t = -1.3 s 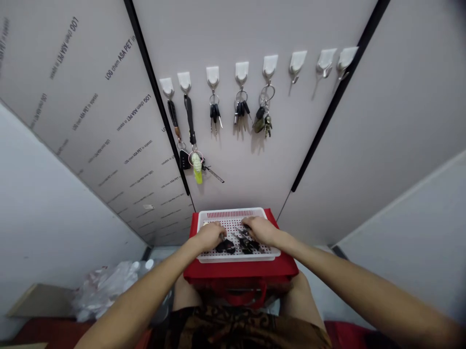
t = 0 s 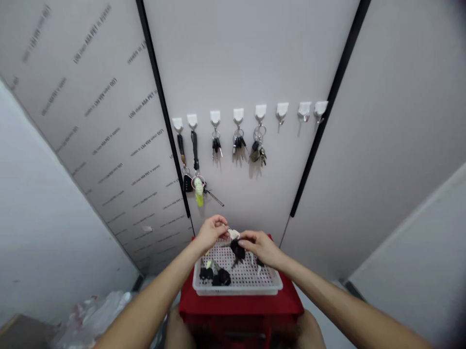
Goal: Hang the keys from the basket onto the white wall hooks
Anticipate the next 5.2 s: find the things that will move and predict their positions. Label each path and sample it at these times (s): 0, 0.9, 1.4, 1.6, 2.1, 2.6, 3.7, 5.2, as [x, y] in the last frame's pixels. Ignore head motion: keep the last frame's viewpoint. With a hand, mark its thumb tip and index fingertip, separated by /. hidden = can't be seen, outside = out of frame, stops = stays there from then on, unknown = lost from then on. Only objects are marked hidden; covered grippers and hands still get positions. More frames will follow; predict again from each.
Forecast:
large bunch of black-headed keys: [237, 247] [244, 211] [273, 178] [282, 133] stops
black keys with metal clasp: [259, 263] [259, 263] [259, 263] [259, 263] [259, 263] [257, 259] [251, 258] [253, 268]
left hand: [231, 228]/[227, 225] [236, 202]/[231, 202] [248, 205]/[241, 202] [247, 202]/[242, 200] [216, 229]/[217, 226] [205, 276]/[214, 272] [182, 145]/[178, 144] [252, 270]/[253, 268]
right hand: [240, 242]/[237, 246] [249, 213]/[247, 214] [277, 166]/[276, 173] [291, 119]/[287, 126] [295, 143]/[290, 140] [264, 258]/[257, 258] [255, 260]/[252, 262] [261, 271]/[258, 266]

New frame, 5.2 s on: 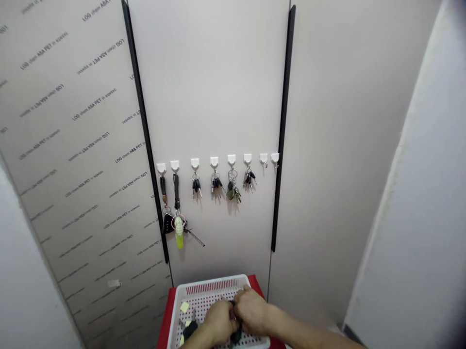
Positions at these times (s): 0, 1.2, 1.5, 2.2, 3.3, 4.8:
black keys with metal clasp: [235, 323] [265, 177] stops
keys with round black heads: [203, 338] [203, 338] [203, 338] [210, 313] [276, 175] [270, 178]
left hand: [234, 326]/[236, 323] [233, 233]/[235, 231] [193, 303]/[199, 294] [190, 321]/[193, 326] [215, 306]/[216, 308] [213, 211]/[188, 180]
right hand: [244, 325]/[242, 320] [268, 168]/[267, 172] [261, 211]/[256, 204] [219, 321]/[210, 317] [279, 164]/[276, 164] [216, 207]/[234, 175]

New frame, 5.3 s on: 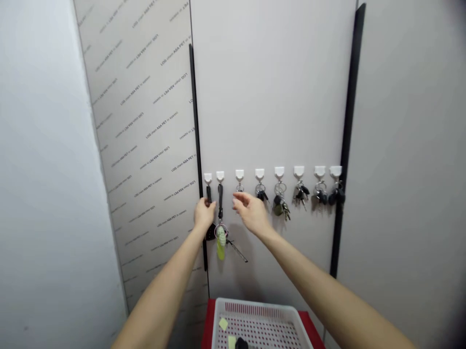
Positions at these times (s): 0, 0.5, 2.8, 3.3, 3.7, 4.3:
black car key fob with brown strap: [210, 215] [182, 198] hidden hidden hidden hidden
lanyard keychain with neon yellow charm: [221, 234] [221, 234] [221, 234] [224, 211] [228, 240] [242, 343]
small bunch of black-headed keys: [241, 198] [241, 198] [241, 198] [237, 176] [242, 186] [255, 303]
left hand: [211, 202]/[208, 201] [173, 170]/[185, 174] outside/[174, 322] [221, 179]/[224, 182] [232, 197]/[236, 199] [250, 285]/[253, 296]

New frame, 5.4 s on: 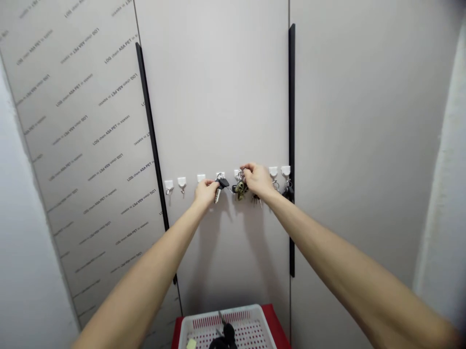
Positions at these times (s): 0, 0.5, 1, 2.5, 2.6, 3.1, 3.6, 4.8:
bunch of black and silver keys: [219, 192] [225, 185] [226, 265] hidden hidden hidden hidden hidden
key bunch with olive fob: [240, 186] [240, 185] [252, 233] outside stops
large bunch of black-headed keys: [256, 197] [256, 197] [256, 197] [261, 188] [266, 192] [262, 193] [261, 203] hidden
black keys with metal clasp: [275, 185] [275, 185] [275, 185] [261, 222] [258, 246] [263, 210] [266, 211] hidden
keys with round black heads: [288, 193] [288, 193] [288, 193] [288, 193] [288, 193] [288, 193] hidden [280, 176]
right hand: [247, 172]/[240, 171] [243, 167]/[237, 168] [250, 221]/[243, 221] [262, 210]/[260, 216] [257, 223]/[257, 230] [265, 194]/[263, 197] [263, 196]/[263, 203] [283, 173]/[280, 172]

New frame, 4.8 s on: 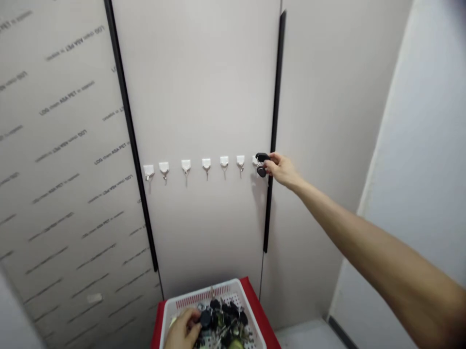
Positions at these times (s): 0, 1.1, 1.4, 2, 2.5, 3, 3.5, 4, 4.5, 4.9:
lanyard keychain with neon yellow charm: [195, 334] [195, 334] [195, 334] [195, 334] outside [193, 300] [180, 301] [188, 262] [149, 263] [141, 241]
left hand: [198, 328]/[202, 321] [183, 235]/[183, 249] [178, 193]/[186, 221] [180, 232]/[185, 259] outside/[184, 341] [189, 293]/[190, 300] [181, 274]/[178, 283] [165, 298]/[169, 297] [160, 223]/[161, 221] [136, 184]/[137, 179]
right hand: [266, 161]/[263, 160] [205, 247]/[215, 267] [211, 187]/[208, 212] [195, 226]/[198, 252] outside [209, 283]/[194, 286] [187, 298]/[184, 289] [198, 252]/[195, 249] [152, 229]/[153, 230] [145, 187]/[142, 196]

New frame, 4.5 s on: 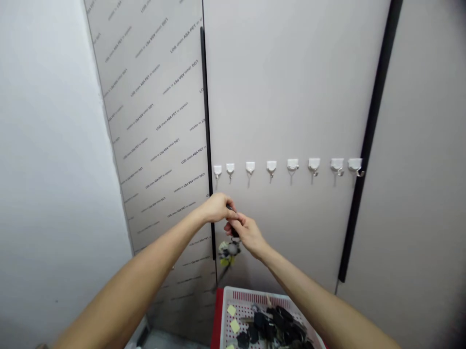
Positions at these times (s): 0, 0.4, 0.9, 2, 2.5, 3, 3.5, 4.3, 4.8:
lanyard keychain with neon yellow charm: [230, 247] [220, 227] [218, 217] [221, 225] stops
black keys with metal clasp: hidden hidden hidden hidden hidden hidden [255, 325] [234, 193] [229, 197]
left hand: [236, 216]/[236, 214] [215, 180]/[215, 176] [214, 174]/[215, 173] [220, 251]/[221, 245] [261, 339]/[266, 323] outside [250, 323]/[254, 321] [232, 206]/[231, 195] [243, 272]/[244, 260]
right hand: [229, 219]/[228, 220] [224, 183]/[220, 190] unknown

